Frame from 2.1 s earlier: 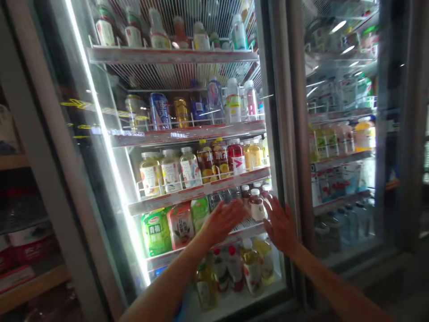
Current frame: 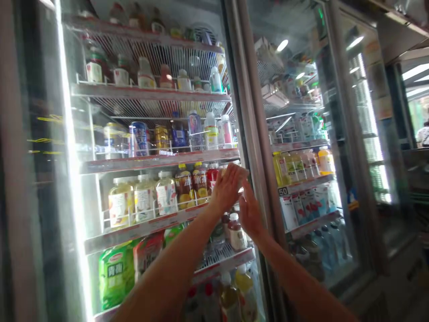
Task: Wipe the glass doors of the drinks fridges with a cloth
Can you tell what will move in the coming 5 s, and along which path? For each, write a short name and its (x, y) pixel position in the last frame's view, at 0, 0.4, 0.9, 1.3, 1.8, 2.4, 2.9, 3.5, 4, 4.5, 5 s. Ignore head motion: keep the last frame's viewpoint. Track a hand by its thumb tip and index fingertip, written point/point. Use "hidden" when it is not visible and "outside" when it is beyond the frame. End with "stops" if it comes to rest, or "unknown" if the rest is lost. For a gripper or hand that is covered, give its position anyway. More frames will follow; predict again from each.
small beige cloth: (239, 175) (242, 149) (236, 143) (230, 146) (226, 155) (213, 193) (224, 221) (177, 278) (150, 297) outside (173, 265)
left hand: (237, 189)/(240, 171) (149, 182)/(132, 158) (139, 185)/(122, 162) (139, 186)/(124, 164) (136, 201)/(126, 180) (139, 226)/(125, 206) (146, 267)/(134, 248) (140, 295)/(139, 269) outside/(105, 302) outside outside
right hand: (241, 202)/(244, 183) (227, 157)/(235, 145) (222, 153)/(225, 139) (218, 158)/(221, 147) (214, 169)/(215, 156) (208, 211)/(207, 194) (218, 236)/(218, 219) (185, 298)/(171, 285) outside/(138, 306) outside (162, 290)/(156, 271)

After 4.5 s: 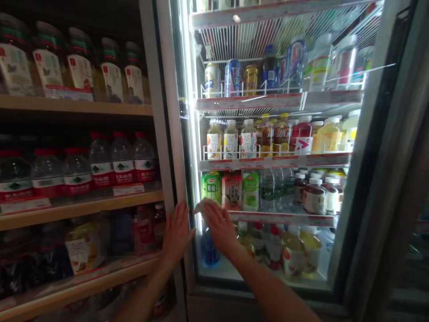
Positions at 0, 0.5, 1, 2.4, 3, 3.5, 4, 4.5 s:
small beige cloth: (206, 208) (264, 192) (302, 181) (365, 166) (304, 155) (301, 151) (297, 145) (272, 140)
left hand: (190, 225)/(188, 207) (195, 219)/(188, 200) (212, 207)/(204, 187) unknown
right hand: (212, 224)/(201, 211) (253, 207)/(252, 191) (285, 197)/(291, 182) (337, 178)/(352, 160) (298, 173)/(298, 155) (295, 170)/(294, 153) (294, 164)/(292, 147) (273, 160)/(268, 143)

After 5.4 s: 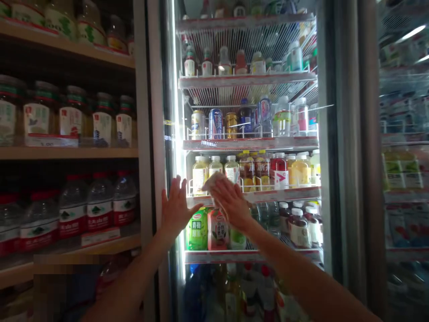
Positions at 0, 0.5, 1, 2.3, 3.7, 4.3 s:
small beige cloth: (215, 183) (183, 187) (213, 163) (254, 152) (215, 147) (228, 139)
left hand: (201, 201)/(184, 179) (180, 200)/(164, 177) (187, 192)/(172, 169) unknown
right hand: (221, 203)/(212, 189) (192, 201)/(179, 192) (217, 181)/(209, 169) (258, 171)/(250, 157) (223, 165)/(215, 151) (228, 157)/(222, 143)

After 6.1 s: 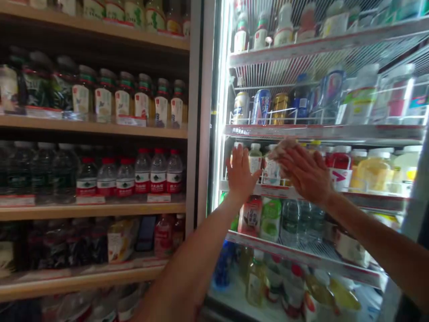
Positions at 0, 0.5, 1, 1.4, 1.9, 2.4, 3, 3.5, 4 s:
small beige cloth: (284, 152) (312, 145) (277, 128) (259, 114) (251, 115) (227, 98) (287, 103) (340, 119) (376, 148)
left hand: (263, 169)/(252, 148) (322, 159)/(315, 141) (285, 144)/(281, 124) (275, 131)/(270, 115) (267, 129)/(266, 112) (242, 106)/(234, 91) (290, 118)/(291, 100) (335, 135)/(346, 118) (356, 159)/(381, 148)
right hand: (291, 168)/(283, 154) (340, 165)/(349, 138) (355, 166)/(360, 146) (354, 168)/(364, 146) (357, 168)/(364, 147) (358, 169)/(365, 148) (357, 169)/(367, 147) (368, 168)/(388, 144) (401, 168)/(428, 144)

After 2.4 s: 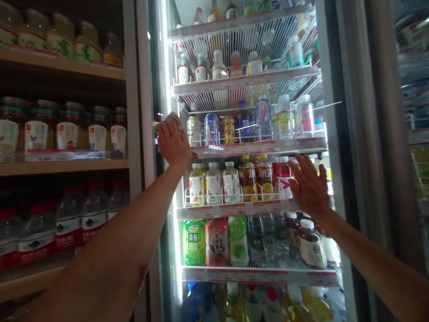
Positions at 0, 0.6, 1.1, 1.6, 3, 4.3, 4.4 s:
small beige cloth: (168, 126) (224, 127) (267, 139) (298, 160) (337, 243) (223, 243) (224, 252)
left hand: (186, 133)/(176, 119) (229, 140)/(228, 125) (267, 153)/(272, 138) (287, 171)/(301, 159) (329, 253)/(351, 256) (215, 248)/(228, 240) (212, 254)/(226, 247)
right hand: (290, 180)/(289, 162) (290, 179)/(290, 161) (296, 178)/(301, 157) (317, 175)/(326, 154) (358, 212)/(360, 187) (258, 221)/(250, 203) (257, 222)/(249, 204)

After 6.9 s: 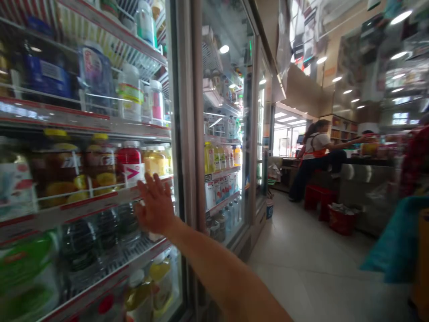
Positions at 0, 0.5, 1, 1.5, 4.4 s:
right hand: (140, 204)/(142, 182) (130, 184)/(141, 166) unknown

